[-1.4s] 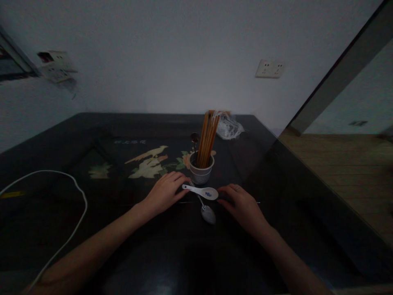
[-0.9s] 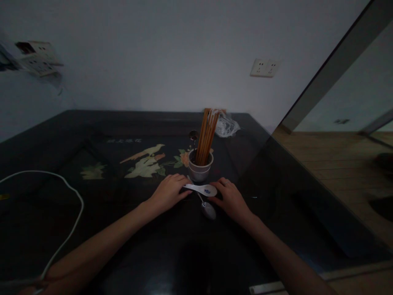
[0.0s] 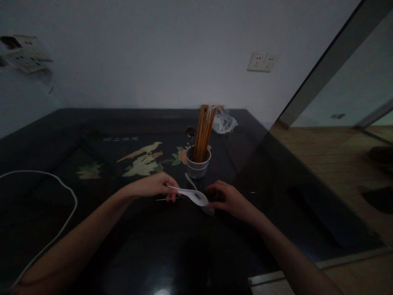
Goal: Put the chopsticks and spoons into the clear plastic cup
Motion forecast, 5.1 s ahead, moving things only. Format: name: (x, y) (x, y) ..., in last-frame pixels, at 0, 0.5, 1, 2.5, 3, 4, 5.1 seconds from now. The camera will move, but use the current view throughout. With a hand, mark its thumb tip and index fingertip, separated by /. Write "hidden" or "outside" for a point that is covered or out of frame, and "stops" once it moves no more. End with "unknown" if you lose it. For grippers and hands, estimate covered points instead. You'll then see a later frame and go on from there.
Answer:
white ceramic spoon with blue pattern: (191, 195) (184, 204) (188, 205) (186, 205) (186, 205) (186, 205) (189, 205)
metal spoon: (198, 192) (191, 192) (215, 208) (204, 143) (196, 146) stops
left hand: (180, 195)/(178, 200) (172, 205)/(175, 204) (173, 210)/(176, 206) (201, 168)/(187, 139) (200, 168)/(192, 146) (202, 168)/(193, 146) (180, 210)/(184, 204)
right hand: (208, 205)/(206, 192) (204, 194)/(196, 194) (220, 202)/(218, 204) (202, 150)/(204, 152) (197, 152)/(196, 151) (206, 151)/(207, 154) (205, 205)/(204, 200)

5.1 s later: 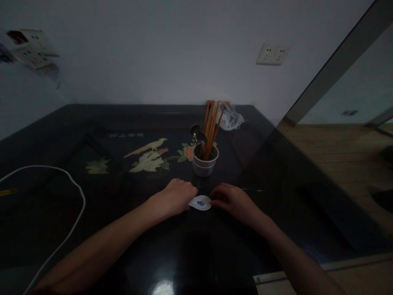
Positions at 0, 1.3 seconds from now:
white ceramic spoon with blue pattern: (196, 202) (210, 201)
left hand: (187, 207)/(191, 201) (210, 200)/(208, 203)
right hand: (212, 203)/(211, 198) (220, 196)/(208, 188)

